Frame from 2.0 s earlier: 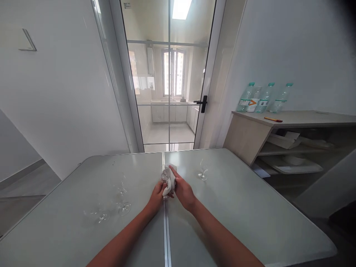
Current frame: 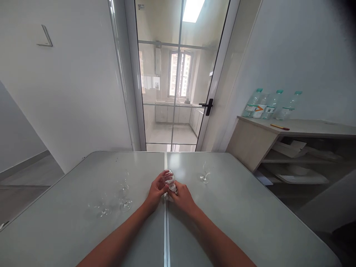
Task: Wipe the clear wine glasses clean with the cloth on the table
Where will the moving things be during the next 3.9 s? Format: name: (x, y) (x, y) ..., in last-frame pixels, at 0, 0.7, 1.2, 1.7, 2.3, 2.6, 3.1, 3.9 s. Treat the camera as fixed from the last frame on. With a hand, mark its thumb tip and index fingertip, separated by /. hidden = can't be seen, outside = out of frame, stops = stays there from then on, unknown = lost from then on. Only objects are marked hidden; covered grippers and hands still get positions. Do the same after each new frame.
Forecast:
white cloth: (172, 188) (175, 195) (180, 189) (179, 192) (179, 192) (182, 193) (185, 192) (217, 177)
clear wine glass: (169, 182) (168, 182) (169, 183) (169, 183) (169, 184) (169, 184) (173, 186) (235, 167)
left hand: (168, 186)/(169, 172) (166, 185)/(167, 174) (171, 188)/(165, 174) (171, 188)/(165, 174) (172, 190)/(168, 174) (168, 188)/(168, 175) (169, 188)/(167, 173) (168, 183)/(170, 179)
right hand: (168, 189)/(169, 192) (175, 182)/(171, 188) (176, 180)/(175, 182) (176, 180)/(173, 185) (175, 180)/(174, 187) (177, 177)/(171, 184) (184, 181)/(178, 176) (222, 164)/(222, 166)

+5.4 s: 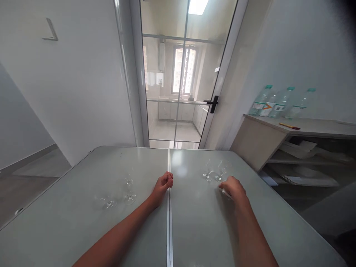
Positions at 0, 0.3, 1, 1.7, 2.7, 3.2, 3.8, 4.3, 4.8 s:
white cloth: hidden hidden (178, 187) (182, 178) (186, 186) (190, 177) (186, 179) (191, 178) (190, 182)
clear wine glass: (129, 193) (129, 193) (154, 189) (167, 174) (170, 174) (176, 178) (180, 182) stops
left hand: (173, 179)/(171, 186) (173, 177)/(173, 186) (162, 171)/(172, 180) (175, 180)/(171, 178) (170, 176)/(172, 181) (178, 183)/(176, 187) (180, 190)/(174, 196) (180, 186)/(176, 193) (180, 188)/(176, 192)
right hand: (222, 186)/(225, 185) (195, 186)/(196, 185) (162, 178)/(166, 180) (180, 176)/(185, 178) (189, 176)/(194, 176) (194, 170)/(196, 170) (187, 179)/(180, 168) (195, 171)/(187, 168) (190, 174)/(183, 175)

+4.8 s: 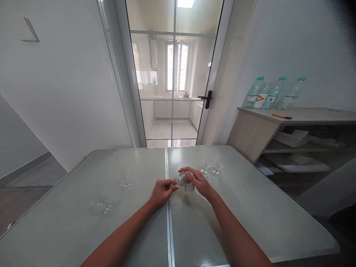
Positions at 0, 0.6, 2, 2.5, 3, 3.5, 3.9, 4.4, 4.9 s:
white cloth: (187, 180) (187, 180) (191, 174) (175, 179) (177, 169) (182, 180) (179, 170) (182, 183) (180, 180)
clear wine glass: (180, 180) (180, 180) (173, 173) (174, 183) (174, 183) (180, 182) (176, 182) (177, 181) (174, 179)
left hand: (178, 187)/(175, 191) (178, 187)/(171, 194) (174, 181)/(173, 185) (174, 185)/(176, 190) (175, 187)/(174, 191) (178, 187)/(176, 193) (175, 184)/(174, 191) (178, 194)/(178, 199) (176, 185)/(175, 191)
right hand: (187, 172)/(180, 173) (184, 174)/(179, 175) (196, 165)/(196, 157) (187, 168)/(175, 165) (171, 185)/(166, 183) (185, 170)/(177, 172) (175, 179)/(176, 165) (182, 179)/(181, 183) (183, 172)/(173, 172)

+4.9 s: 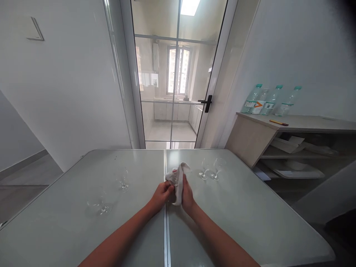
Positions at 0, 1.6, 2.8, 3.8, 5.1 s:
white cloth: (179, 182) (169, 201) (172, 194) (185, 184) (181, 186)
clear wine glass: (173, 182) (167, 182) stops
left hand: (175, 187)/(173, 193) (163, 178)/(169, 175) (163, 184)/(164, 169) (172, 189)/(166, 174) (169, 190)/(166, 174)
right hand: (182, 175)/(172, 174) (166, 190)/(165, 191) (167, 189)/(169, 186) (180, 178)/(180, 178) (177, 180)/(179, 183)

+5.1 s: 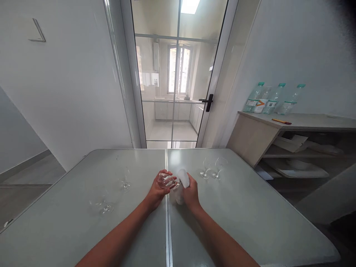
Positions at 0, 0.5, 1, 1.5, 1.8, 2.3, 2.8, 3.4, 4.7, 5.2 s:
white cloth: (182, 185) (178, 185) (179, 191) (177, 201) (181, 194) (181, 196) (193, 193) (239, 194) hidden (157, 199)
clear wine glass: (169, 181) (167, 178) (167, 179) (169, 181) (169, 181) (167, 176) (177, 179) (239, 172) (230, 170) (230, 170)
left hand: (170, 190)/(167, 174) (165, 182)/(166, 171) (169, 185)/(168, 172) (172, 188)/(170, 174) (174, 190)/(171, 176) (166, 177)/(162, 168) (171, 188)/(168, 165) (172, 178)/(175, 177) (171, 178)/(175, 179) unknown
right hand: (178, 180)/(180, 182) (178, 185)/(177, 183) (179, 180)/(178, 182) (176, 180)/(173, 186) (181, 180)/(182, 185) (179, 183)/(176, 185) (179, 182)/(178, 185) (234, 175)/(236, 176) unknown

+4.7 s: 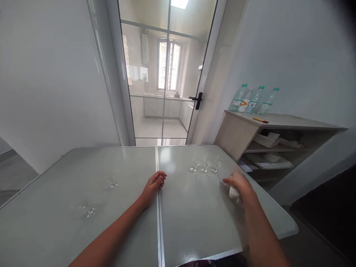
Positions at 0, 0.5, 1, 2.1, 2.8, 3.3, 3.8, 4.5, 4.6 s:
white cloth: hidden (148, 198) (154, 187) (170, 184) (178, 172) (179, 170) (176, 180) (177, 178) (176, 183)
clear wine glass: (112, 179) (112, 179) (127, 179) (153, 177) (148, 173) (167, 177) (169, 183) stops

